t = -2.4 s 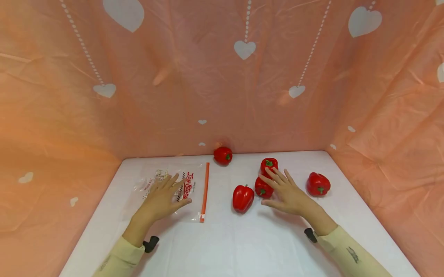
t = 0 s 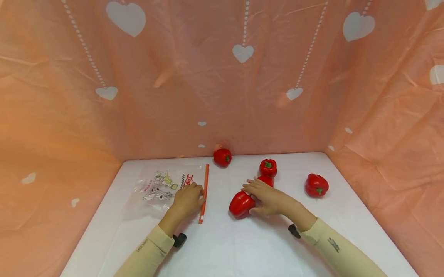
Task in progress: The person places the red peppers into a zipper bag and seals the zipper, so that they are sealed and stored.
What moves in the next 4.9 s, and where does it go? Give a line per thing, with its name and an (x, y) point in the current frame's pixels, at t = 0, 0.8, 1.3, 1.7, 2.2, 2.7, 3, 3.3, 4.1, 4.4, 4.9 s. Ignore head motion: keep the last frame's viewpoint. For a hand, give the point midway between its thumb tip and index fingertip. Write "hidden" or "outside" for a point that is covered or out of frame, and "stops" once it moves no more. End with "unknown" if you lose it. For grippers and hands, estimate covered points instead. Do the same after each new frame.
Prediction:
clear zipper bag with orange seal: (168, 192) (168, 192) (170, 191) (170, 190) (172, 191) (174, 190) (176, 190) stops
red bell pepper: (241, 205) (234, 210) (230, 208) (227, 198) (223, 188) (220, 185) (218, 185) (218, 186) stops
left hand: (201, 197) (197, 195) (196, 194) (196, 192) (199, 191) (201, 190) (201, 188) (203, 186) (202, 182) stops
right hand: (245, 201) (238, 209) (233, 207) (231, 199) (227, 190) (223, 186) (222, 187) (222, 186) (218, 185) stops

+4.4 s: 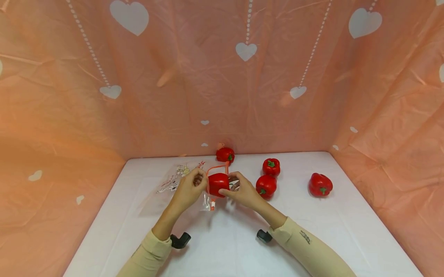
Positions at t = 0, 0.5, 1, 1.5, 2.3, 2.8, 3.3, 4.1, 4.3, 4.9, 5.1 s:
red bell pepper: (218, 185) (217, 184) (209, 184) (205, 182) stops
red bell pepper: (266, 186) (266, 186) (266, 186) (266, 186) (266, 186) (266, 186) (265, 186) (262, 185) (262, 185) (256, 185) (251, 186)
right hand: (221, 184) (219, 184) (217, 185) (222, 187) (250, 187) (266, 186) (270, 188) (263, 185) (263, 184) (256, 182) (252, 183)

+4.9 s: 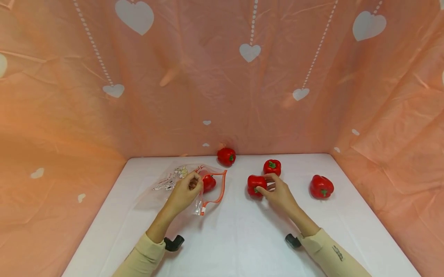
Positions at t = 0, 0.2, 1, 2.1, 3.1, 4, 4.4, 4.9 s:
red bell pepper: (257, 186) (253, 186) (236, 193) (218, 195) (213, 196) (208, 197) (204, 197) (203, 197)
right hand: (258, 183) (253, 184) (239, 189) (221, 190) (214, 190) (211, 195) stops

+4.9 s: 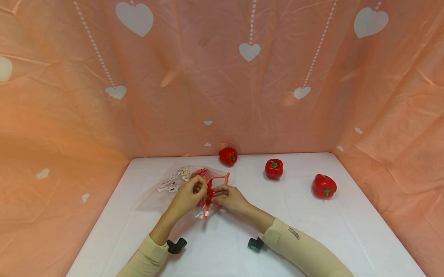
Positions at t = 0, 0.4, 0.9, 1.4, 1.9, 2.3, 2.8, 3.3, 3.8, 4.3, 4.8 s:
red bell pepper: (274, 169) (274, 169) (274, 169) (274, 169) (274, 169) (274, 169) (273, 169) (273, 169) (273, 171) (277, 173) (270, 178)
right hand: (210, 197) (217, 196) (231, 192) (245, 184) (260, 172) (266, 167) (268, 165) (270, 165) (271, 167) (275, 172) (271, 176)

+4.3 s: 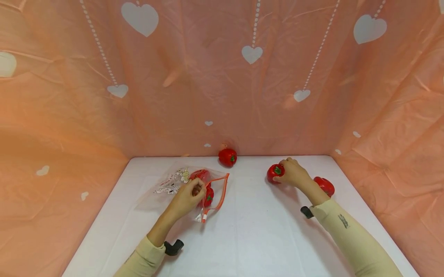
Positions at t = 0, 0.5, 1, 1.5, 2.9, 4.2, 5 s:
red bell pepper: (276, 174) (269, 179) (258, 181) (242, 187) (218, 196) (212, 200) (204, 201)
right hand: (275, 173) (270, 177) (260, 179) (246, 186) (223, 197) (213, 200) (207, 199)

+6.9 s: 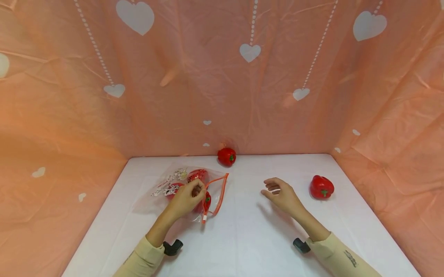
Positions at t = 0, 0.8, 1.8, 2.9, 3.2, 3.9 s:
red bell pepper: (322, 187) (322, 187) (322, 189) (323, 189) (321, 188) (305, 185)
right hand: (261, 188) (289, 180) (320, 180) (327, 192) (324, 192) (308, 187)

